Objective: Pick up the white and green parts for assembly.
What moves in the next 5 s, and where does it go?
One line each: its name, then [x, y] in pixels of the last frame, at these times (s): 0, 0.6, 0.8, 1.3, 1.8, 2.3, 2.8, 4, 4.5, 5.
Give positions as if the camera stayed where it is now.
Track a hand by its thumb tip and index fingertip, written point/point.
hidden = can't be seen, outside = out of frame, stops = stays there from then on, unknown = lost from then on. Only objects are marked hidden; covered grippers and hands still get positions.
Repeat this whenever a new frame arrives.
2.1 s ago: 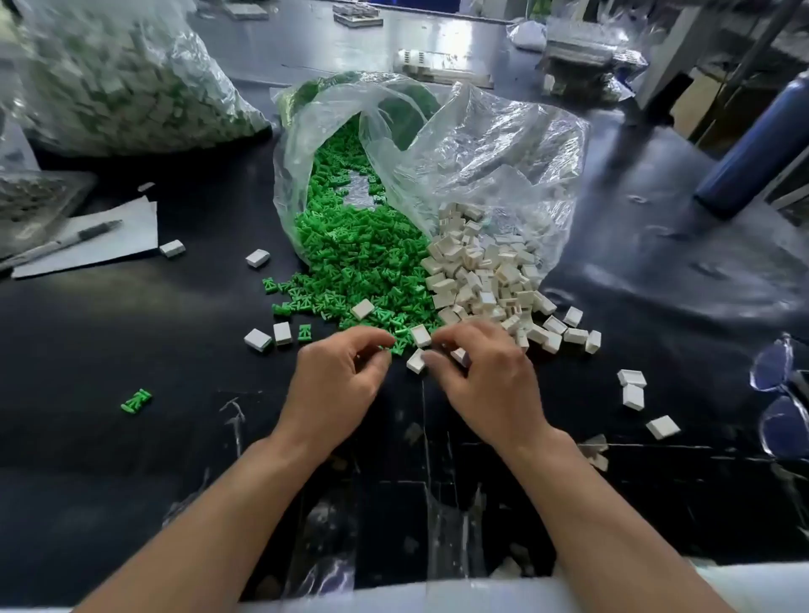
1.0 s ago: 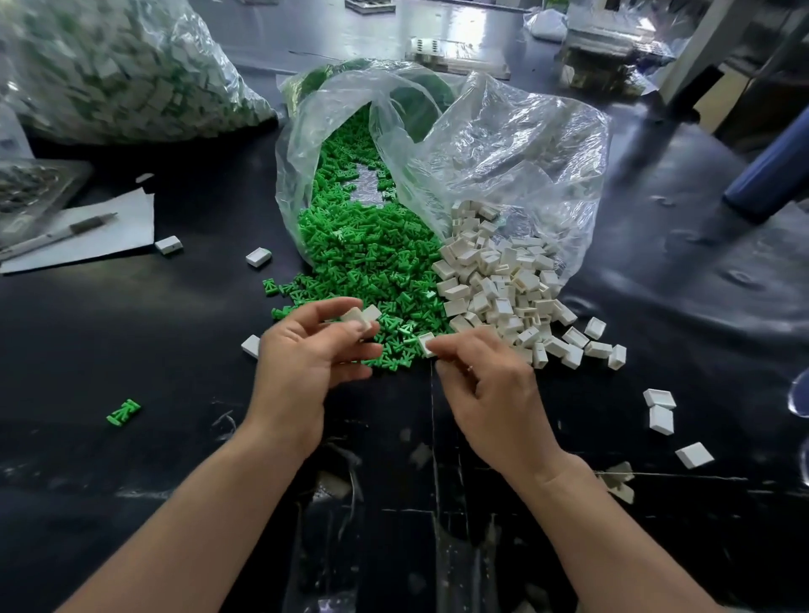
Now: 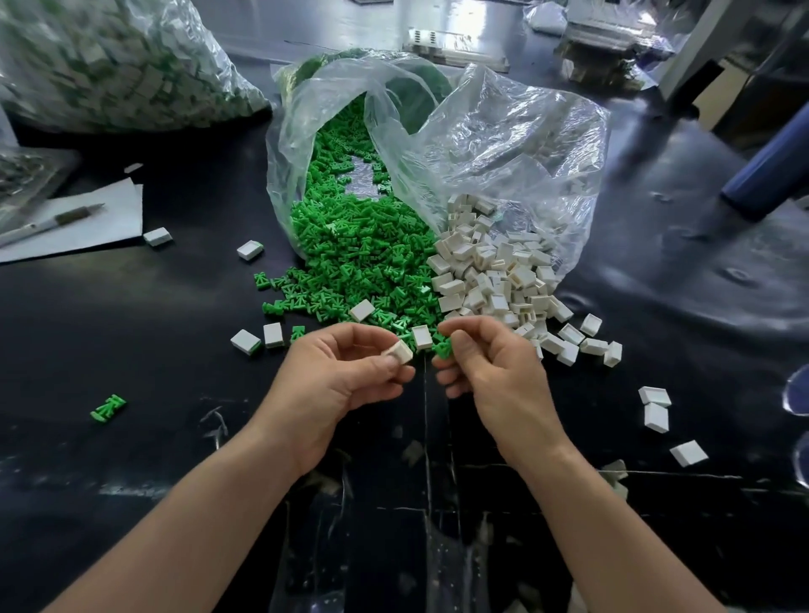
white plastic housing: [398, 353] [409, 365] [409, 364] [414, 368] [410, 370] [405, 364] [401, 376] [400, 400] [401, 381] [405, 395]
green plastic insert: [442, 346] [434, 347] [441, 343] [437, 349] [423, 362] [419, 362] [416, 374] [412, 398] [412, 377] [416, 395]
left hand: [402, 364]/[402, 345] [416, 378]/[412, 356] [415, 376]/[416, 358] [424, 379]/[424, 368] [428, 379]/[422, 369] [420, 375]/[417, 366] [413, 385]/[420, 376] [410, 407]/[416, 410] [413, 392]/[415, 393] [413, 402]/[412, 427]
right hand: [448, 332]/[433, 331] [430, 341]/[433, 339] [433, 343]/[421, 326] [429, 345]/[429, 327] [421, 355]/[422, 347] [412, 367]/[420, 366] [417, 373]/[407, 372] [412, 384]/[415, 392] [414, 374]/[416, 382] [414, 388]/[432, 405]

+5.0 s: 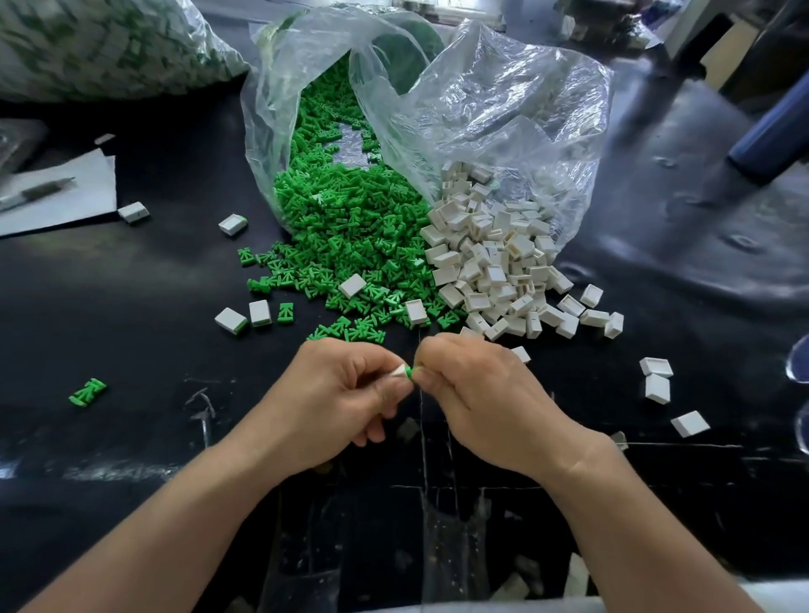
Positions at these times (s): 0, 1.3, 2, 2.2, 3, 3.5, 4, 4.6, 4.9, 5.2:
white plastic housing: [398, 372] [414, 348] hidden hidden [422, 359] hidden hidden hidden [425, 356] [427, 354]
green plastic insert: [410, 372] [423, 342] hidden hidden [423, 346] hidden hidden hidden [429, 344] [431, 336]
left hand: [407, 378]/[406, 404] [420, 363]/[439, 345] [428, 369]/[448, 354] [433, 366]/[449, 366] [416, 355]/[449, 342] [416, 364]/[449, 353] [438, 379]/[452, 361] [410, 374]/[446, 362] [421, 354]/[454, 342] [442, 355]/[454, 339]
right hand: [408, 364]/[427, 381] [429, 307]/[376, 371] [417, 321]/[365, 386] [424, 322]/[381, 375] [423, 320]/[386, 377] [416, 341]/[376, 381] [414, 341]/[375, 360] [405, 341]/[366, 353] [431, 306]/[380, 370] [435, 303]/[388, 378]

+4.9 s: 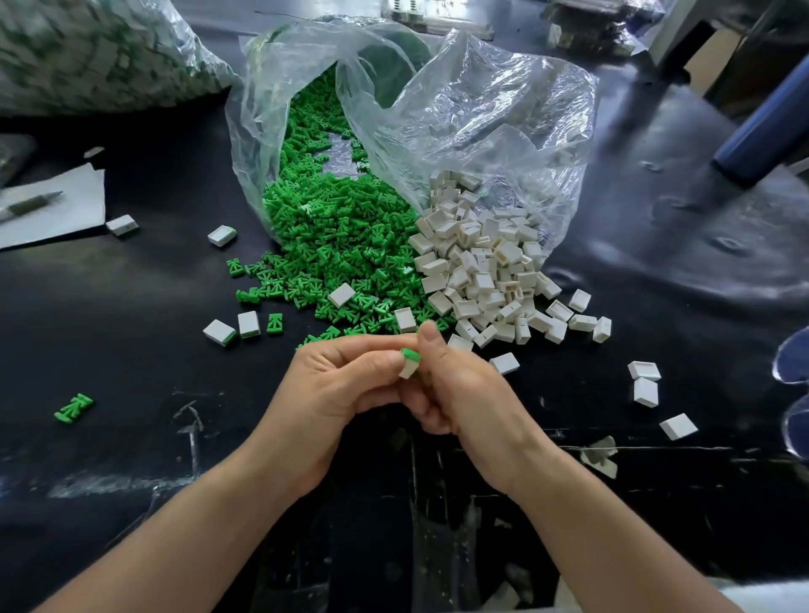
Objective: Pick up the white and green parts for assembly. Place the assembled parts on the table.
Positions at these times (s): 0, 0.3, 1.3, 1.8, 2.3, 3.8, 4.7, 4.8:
white plastic housing: [408, 367] [410, 364] [404, 367] [390, 362] [389, 530] stops
green plastic insert: [411, 355] [413, 346] [403, 353] [399, 357] [397, 551] stops
white plastic housing: [404, 320] [404, 320] [404, 320] [404, 320] [404, 320] [400, 359] [392, 358] [392, 353]
left hand: [407, 363]/[440, 351] [428, 364]/[440, 347] [416, 375]/[408, 366] [403, 368]/[400, 369] [451, 408]/[437, 429] [409, 369]/[405, 357] [395, 359]/[403, 337] [390, 358]/[403, 337]
right hand: [416, 315]/[367, 380] [421, 312]/[376, 388] [409, 347]/[405, 356] [448, 322]/[443, 334] [436, 331]/[429, 309] [430, 328]/[424, 313] [421, 339]/[408, 325] [420, 331]/[404, 317]

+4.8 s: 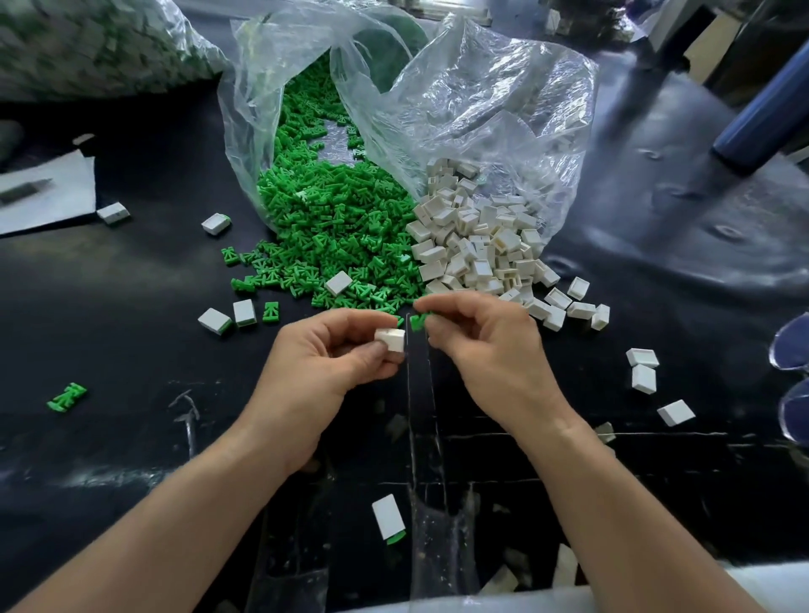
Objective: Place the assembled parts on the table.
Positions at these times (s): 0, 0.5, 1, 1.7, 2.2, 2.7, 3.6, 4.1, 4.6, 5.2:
white plastic housing: [391, 340] [395, 336] [393, 340] [391, 373] [403, 338] [402, 346] [400, 360] hidden hidden hidden
green plastic insert: [418, 322] [411, 323] [404, 335] [409, 335] [414, 334] [399, 343] [400, 345] hidden hidden hidden
left hand: [388, 346]/[402, 324] [393, 349]/[399, 334] [404, 346]/[401, 343] [401, 383]/[400, 382] [407, 355]/[411, 346] [412, 361]/[427, 347] [398, 351]/[427, 342] [402, 355]/[423, 349] [402, 364]/[425, 350] [400, 364]/[423, 350]
right hand: [419, 318]/[402, 304] [413, 314]/[408, 313] [403, 329]/[397, 332] [396, 363]/[402, 373] [427, 295]/[369, 343] [407, 318]/[377, 392] [403, 324]/[372, 385] [399, 334]/[390, 380] [389, 332]/[362, 360] [385, 325]/[349, 355]

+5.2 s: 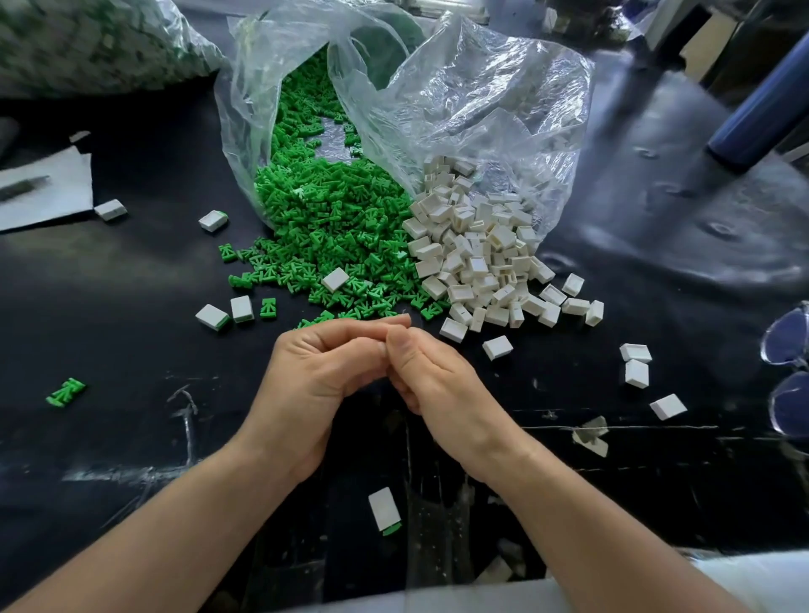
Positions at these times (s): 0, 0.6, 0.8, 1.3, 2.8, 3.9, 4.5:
white plastic housing: hidden [425, 460] [433, 495] stops
green plastic insert: hidden [441, 451] [451, 494] stops
white plastic housing: [454, 330] [455, 328] [454, 330] [386, 344] [378, 339] [387, 342] [387, 370]
green plastic insert: [431, 310] [431, 310] [431, 310] hidden [418, 327] [403, 334] [399, 369]
left hand: [395, 358]/[418, 344] [458, 439]/[454, 423] [440, 393]/[436, 399] [402, 359]/[411, 339] [394, 348]/[389, 328] [401, 352]/[406, 341] [407, 377]/[407, 378]
right hand: [380, 320]/[345, 350] [434, 321]/[440, 303] [441, 325]/[443, 299] [381, 330]/[397, 333] [412, 326]/[404, 316] [400, 330]/[403, 346] [393, 363]/[398, 374]

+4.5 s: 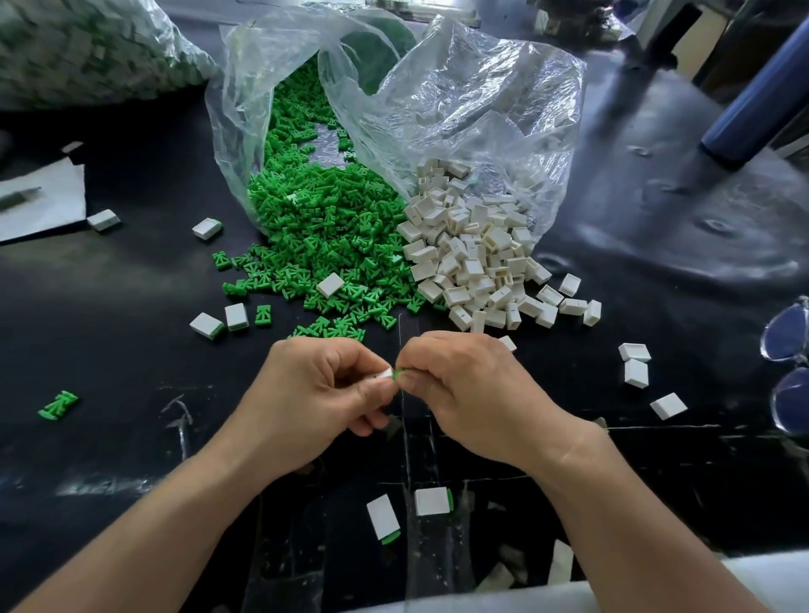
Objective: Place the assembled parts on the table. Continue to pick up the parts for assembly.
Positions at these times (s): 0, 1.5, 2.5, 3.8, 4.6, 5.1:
white plastic housing: [383, 375] [396, 357] hidden [431, 469] stops
green plastic insert: [396, 374] [396, 343] hidden [445, 455] stops
white plastic housing: [460, 317] [460, 317] [460, 317] [463, 318] [355, 334] [364, 339]
left hand: [404, 382]/[403, 383] [394, 355]/[421, 341] [391, 369]/[420, 353] [445, 423]/[451, 416] [371, 340]/[362, 336] [369, 342]/[372, 327]
right hand: [390, 368]/[395, 379] [385, 319]/[348, 374] [382, 338]/[347, 358] [454, 312]/[465, 295] [390, 340]/[376, 299] [383, 335]/[380, 303]

